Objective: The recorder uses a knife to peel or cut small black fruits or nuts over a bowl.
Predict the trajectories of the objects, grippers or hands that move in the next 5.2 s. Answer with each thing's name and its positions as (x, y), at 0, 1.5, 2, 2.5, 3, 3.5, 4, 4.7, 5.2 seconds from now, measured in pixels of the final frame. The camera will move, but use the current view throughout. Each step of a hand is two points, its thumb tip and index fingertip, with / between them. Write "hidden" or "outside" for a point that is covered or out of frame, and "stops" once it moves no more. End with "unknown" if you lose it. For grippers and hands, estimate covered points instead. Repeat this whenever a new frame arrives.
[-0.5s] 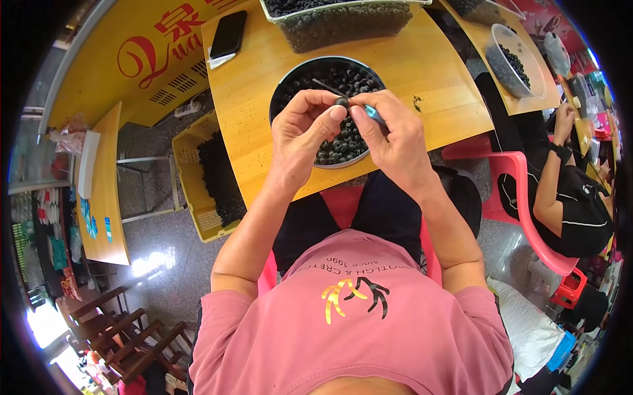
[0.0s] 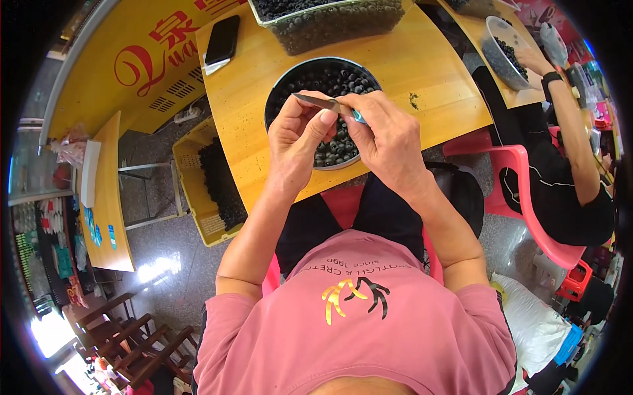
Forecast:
knife with blue handle: (344, 111) (389, 88) (396, 93) (373, 89) (363, 88) (364, 91) (368, 88) (339, 112) (348, 102)
small black fruit: hidden hidden hidden (336, 102) (332, 106) (333, 109) (334, 112) (324, 123) (316, 133)
left hand: (330, 112)/(329, 103) (228, 122)/(220, 110) (335, 123)/(338, 109) (336, 117)/(340, 93) (338, 118)/(324, 103) (335, 122)/(328, 109) (335, 119)/(335, 109) (320, 115)/(320, 108) (314, 134)/(316, 124)
right hand: (353, 114)/(349, 103) (375, 95)/(366, 89) (382, 102)/(373, 96) (354, 95)/(343, 90) (345, 98)/(340, 94) (347, 101)/(342, 103) (343, 104)/(342, 107) (341, 116)/(344, 103) (351, 106)/(351, 97)

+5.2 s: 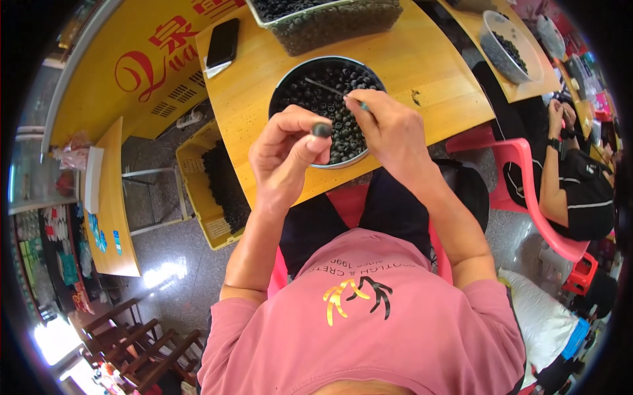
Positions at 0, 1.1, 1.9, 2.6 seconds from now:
knife with blue handle: (351, 99) (373, 88) (369, 95) (378, 89)
left hand: (319, 131)/(321, 120) (268, 128)/(266, 116) (335, 109)/(335, 93) (338, 109)/(336, 95)

